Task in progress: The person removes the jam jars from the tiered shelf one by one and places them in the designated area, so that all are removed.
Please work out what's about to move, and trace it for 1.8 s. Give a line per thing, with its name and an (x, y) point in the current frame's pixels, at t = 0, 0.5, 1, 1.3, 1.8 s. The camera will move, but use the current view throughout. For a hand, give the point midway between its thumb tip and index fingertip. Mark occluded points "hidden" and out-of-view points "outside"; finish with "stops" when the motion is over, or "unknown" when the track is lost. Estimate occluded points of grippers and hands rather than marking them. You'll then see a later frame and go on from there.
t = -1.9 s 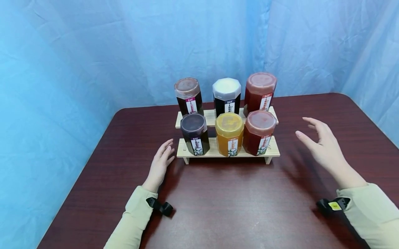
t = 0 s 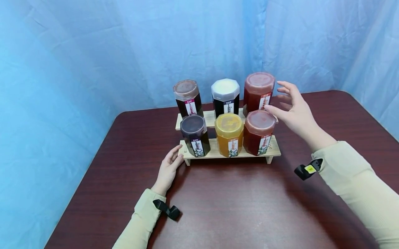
right hand: (273, 93) (267, 90) (265, 89) stops

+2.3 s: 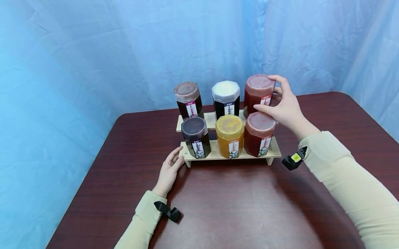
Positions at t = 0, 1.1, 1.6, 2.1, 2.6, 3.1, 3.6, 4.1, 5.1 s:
red jam jar with pinkish lid: (258, 95) (276, 95) (289, 100) (308, 111) (315, 122) (322, 130) (326, 134) (329, 136) (335, 136)
right hand: (263, 91) (284, 94) (299, 100) (320, 107) (328, 118) (334, 126) (335, 129) (338, 130) (343, 131)

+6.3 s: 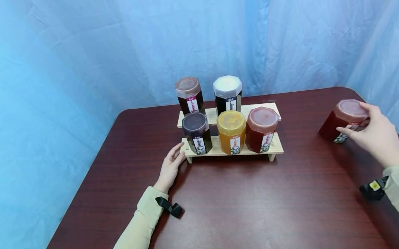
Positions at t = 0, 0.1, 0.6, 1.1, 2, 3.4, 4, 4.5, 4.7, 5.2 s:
red jam jar with pinkish lid: (343, 121) (344, 120) (346, 117) (349, 113) (351, 112) stops
right hand: (353, 115) (353, 113) (357, 110) (359, 106) (362, 105) (357, 118) (336, 119) (323, 112) (314, 111) (298, 107)

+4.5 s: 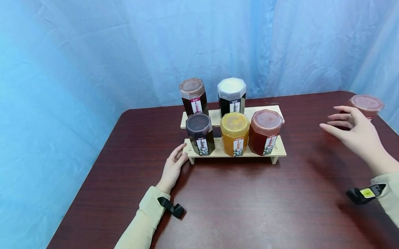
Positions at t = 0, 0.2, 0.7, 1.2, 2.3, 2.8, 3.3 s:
right hand: (327, 115) (318, 114) (302, 110) (291, 105) (261, 95) (250, 93) (242, 92)

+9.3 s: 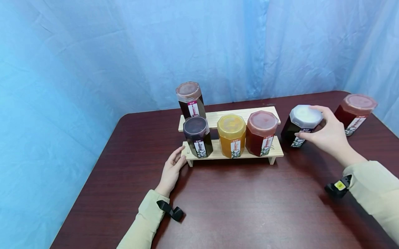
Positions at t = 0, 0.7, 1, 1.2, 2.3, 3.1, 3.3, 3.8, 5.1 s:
dark jam jar with white lid: (300, 127) (303, 131) (304, 130) (304, 130) (307, 128) (316, 122) (317, 121) (318, 119) (318, 118)
right hand: (306, 120) (308, 125) (309, 124) (308, 125) (313, 122) (321, 114) (322, 113) (323, 111) (323, 109)

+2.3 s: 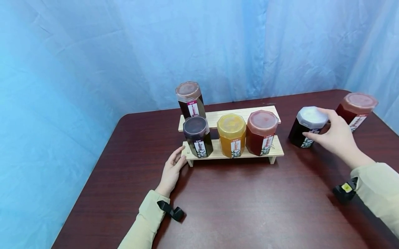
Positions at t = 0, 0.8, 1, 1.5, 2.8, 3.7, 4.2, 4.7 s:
dark jam jar with white lid: (307, 127) (316, 122) (317, 120) (318, 118) stops
right hand: (313, 121) (321, 113) (322, 112) (323, 110) (323, 108) (325, 109) (328, 114) (317, 121)

